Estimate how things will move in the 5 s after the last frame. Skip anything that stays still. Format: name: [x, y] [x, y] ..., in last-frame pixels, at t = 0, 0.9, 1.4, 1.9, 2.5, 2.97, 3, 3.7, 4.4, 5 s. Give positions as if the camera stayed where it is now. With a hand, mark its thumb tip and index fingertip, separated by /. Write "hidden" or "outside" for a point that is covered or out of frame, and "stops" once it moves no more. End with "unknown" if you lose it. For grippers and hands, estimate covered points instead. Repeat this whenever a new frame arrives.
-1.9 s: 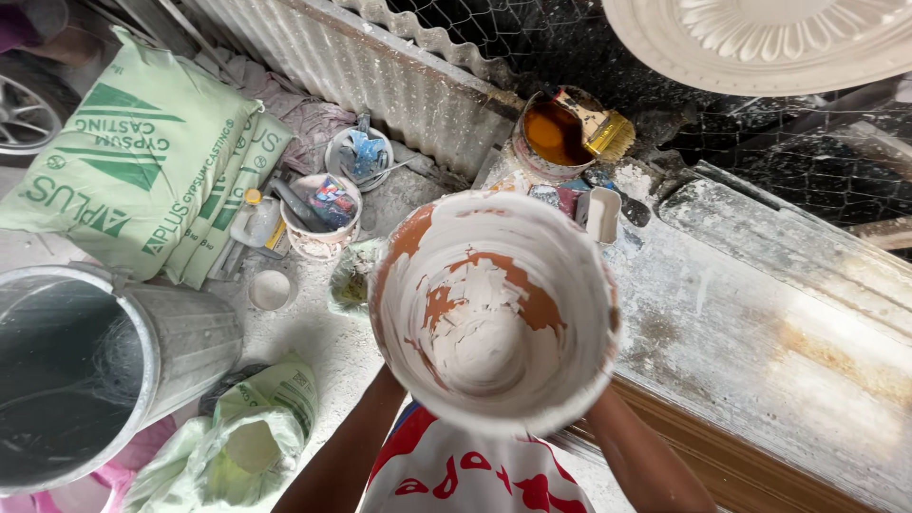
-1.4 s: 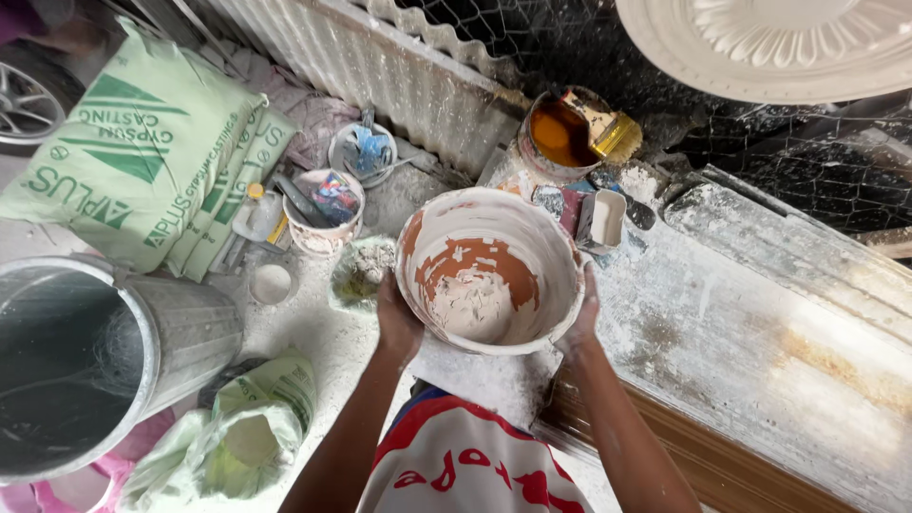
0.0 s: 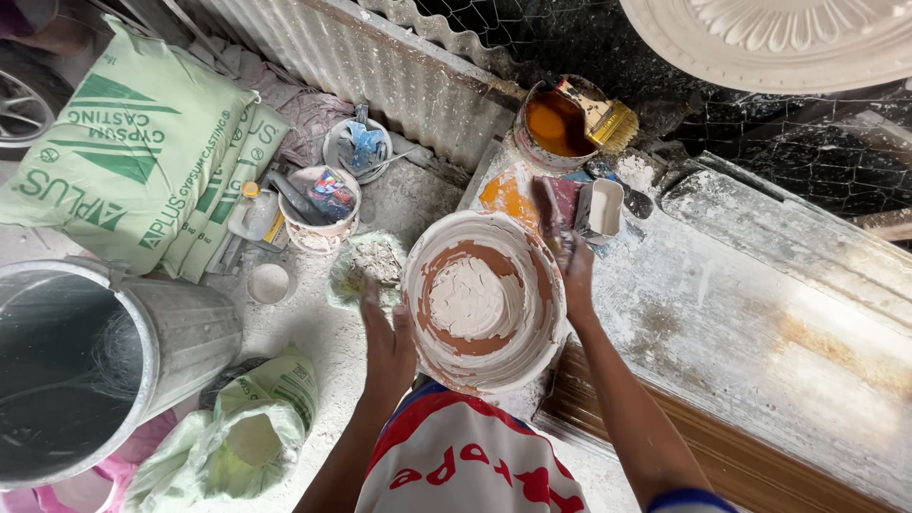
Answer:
orange plaster-coated bucket: [483, 302] [476, 300] [470, 286] [458, 275] [450, 277] [441, 289] [439, 289] [470, 264] [467, 285] [471, 257]
putty knife with purple handle: [553, 221] [496, 274] [508, 298] [489, 260] [468, 256] [441, 219] [453, 245] [477, 255] [498, 265] [512, 288]
left hand: [400, 304]/[371, 276] [488, 297]/[476, 283] [494, 304]/[481, 293] [479, 277]/[471, 279] [453, 260]/[441, 266] [454, 245]/[434, 231] [455, 244]/[435, 229] [491, 286]/[482, 288] [492, 274]/[478, 278] [521, 280]/[507, 270]
right hand: [555, 254]/[571, 229] [533, 256]/[532, 236] [534, 244]/[524, 224] [526, 231]/[518, 215] [509, 235]/[505, 218] [497, 240]/[491, 221] [497, 240]/[490, 223] [540, 215]/[526, 210] [523, 226]/[510, 214] [547, 225]/[537, 197]

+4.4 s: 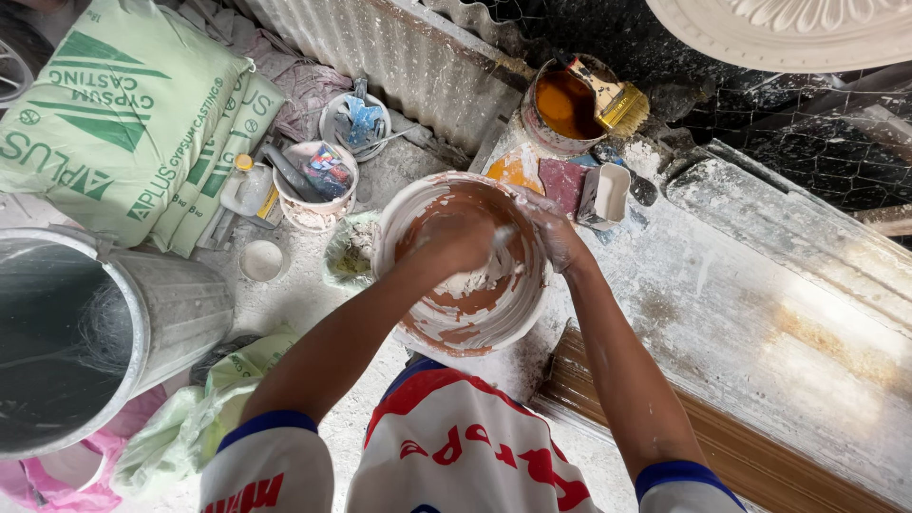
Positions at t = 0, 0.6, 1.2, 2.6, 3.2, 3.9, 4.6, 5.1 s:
orange plaster-coated bucket: [463, 264] [468, 235] [467, 226] [491, 269] [479, 268] [449, 271] [445, 253] [456, 256]
putty knife with purple handle: [499, 239] [514, 264] [521, 291] [475, 323] hidden hidden hidden hidden
left hand: [489, 252]/[475, 256] [519, 258]/[504, 248] [520, 287]/[510, 273] [460, 342]/[458, 326] [456, 327]/[459, 316] [438, 324]/[444, 318] [442, 300]/[448, 295] [429, 309]/[432, 306]
right hand: [521, 203]/[508, 192] [546, 202]/[536, 174] [550, 218]/[546, 188] [525, 333]/[564, 298] [492, 330]/[539, 312] [468, 294]/[507, 261] [424, 228]/[454, 201] [427, 222]/[454, 199]

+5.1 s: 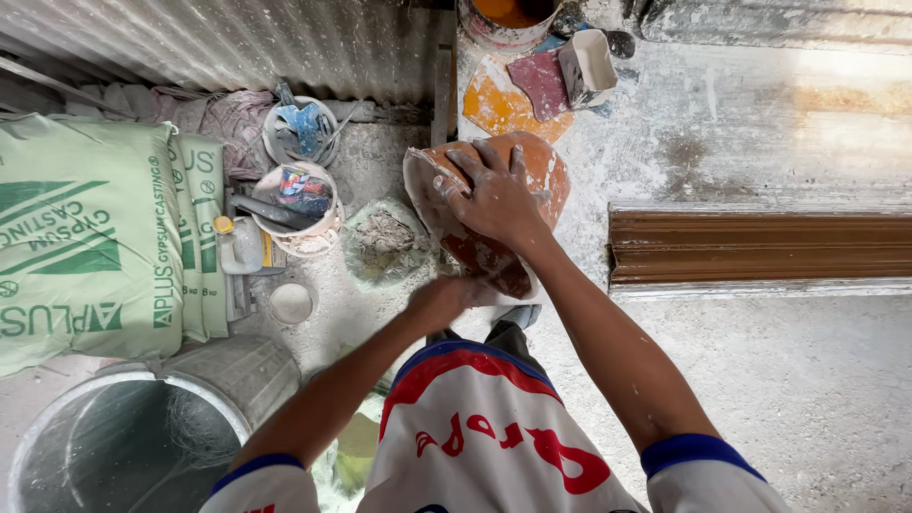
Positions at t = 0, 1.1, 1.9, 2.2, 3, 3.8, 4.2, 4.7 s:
orange plaster-coated bucket: [487, 208] [489, 216] [486, 220] [490, 220] [485, 211] [526, 175] [586, 190] [590, 198]
putty knife with purple handle: hidden [417, 197] [415, 209] [422, 197] hidden [441, 194] [437, 229] [405, 222]
left hand: [477, 278]/[476, 273] [407, 223]/[413, 208] [397, 215]/[388, 205] [410, 191]/[399, 196] [420, 199]/[418, 183] [423, 220]/[421, 207] [434, 263]/[420, 232] [394, 230]/[390, 225]
right hand: [444, 187]/[454, 151] [448, 188]/[443, 163] [476, 171]/[468, 156] [481, 158]/[479, 143] [477, 153]/[475, 136] [604, 128]/[583, 118] [671, 193]/[641, 179] [674, 203]/[645, 190]

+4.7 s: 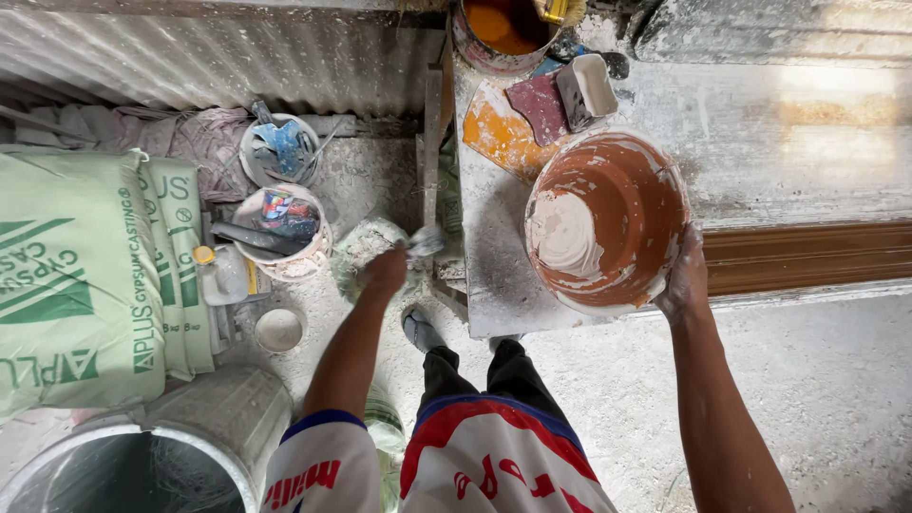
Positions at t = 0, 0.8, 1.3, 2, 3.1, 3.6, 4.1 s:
orange plaster-coated bucket: [608, 221] [612, 238] [574, 245] [544, 271] [528, 276] [537, 276] [543, 273]
putty knife with purple handle: [415, 247] [406, 259] [427, 284] [529, 230] hidden hidden hidden
left hand: [405, 256]/[400, 250] [402, 273]/[393, 265] [427, 320]/[418, 299] [525, 265]/[523, 272] [497, 253]/[489, 255] [543, 275]/[538, 269] [532, 290]/[530, 277]
right hand: [697, 226]/[664, 212] [707, 236]/[680, 230] [662, 232]/[648, 217] [588, 218]/[575, 189] [546, 231]/[534, 198] [576, 219]/[548, 193] [579, 226]/[547, 200]

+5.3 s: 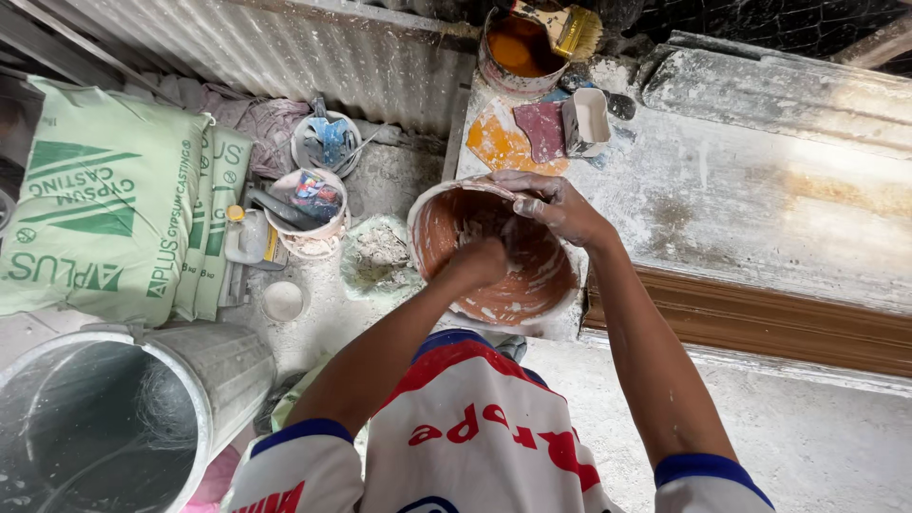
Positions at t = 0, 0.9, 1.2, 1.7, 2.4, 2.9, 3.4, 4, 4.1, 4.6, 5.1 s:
orange plaster-coated bucket: [494, 254] [508, 247] [506, 256] [500, 249] [507, 227] [508, 233] [504, 233] [497, 216] [498, 210] [496, 221] [492, 218]
putty knife with purple handle: hidden [544, 261] [536, 268] [543, 287] [526, 297] [549, 270] [501, 281] [486, 289] [523, 301] [463, 253] [461, 183]
left hand: [504, 262]/[498, 266] [558, 267]/[550, 272] [549, 265]/[540, 271] [537, 297]/[537, 285] [538, 301]/[541, 290] [537, 303]/[531, 297] [490, 319]/[480, 312] [483, 337]/[475, 318] [488, 344]/[481, 316] [462, 288]/[457, 276] [432, 221]/[430, 226]
right hand: [517, 207]/[500, 184] [559, 210]/[537, 182] [556, 219]/[531, 189] [553, 207]/[535, 179] [572, 197]/[562, 173] [584, 209]/[571, 184] [573, 196]/[564, 181] [564, 182]/[558, 164] [568, 181]/[560, 164] [559, 178]/[550, 169] [543, 182]/[535, 166]

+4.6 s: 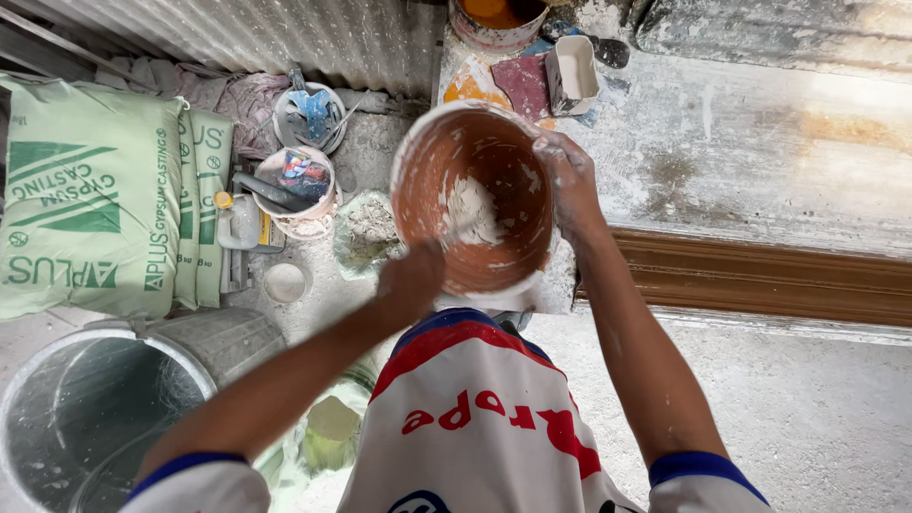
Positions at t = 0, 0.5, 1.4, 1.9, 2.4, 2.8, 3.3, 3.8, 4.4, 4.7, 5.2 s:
orange plaster-coated bucket: [476, 200] [471, 197] [476, 198] [468, 202] [449, 200] [440, 207] [495, 204] [480, 216] [461, 222] [451, 217] [447, 221]
putty knife with purple handle: [446, 235] [439, 161] [449, 117] [409, 110] [434, 119] [450, 121] [481, 219] [503, 227] hidden hidden hidden
left hand: [447, 271]/[442, 259] [411, 204]/[410, 208] [389, 114]/[393, 107] [422, 154]/[409, 150] [454, 151]/[436, 142] [470, 148]/[456, 138] [465, 250]/[460, 241] [500, 238]/[492, 219] [452, 212]/[455, 204] [440, 205]/[431, 196] [412, 197]/[417, 191]
right hand: [539, 150]/[529, 141] [522, 155]/[513, 138] [524, 129]/[524, 120] [528, 152]/[519, 127] [507, 173]/[498, 144] [501, 174]/[494, 143] [574, 169]/[560, 143] [541, 186]/[526, 156] [511, 181]/[499, 150] [487, 174]/[471, 146] [465, 173]/[449, 147]

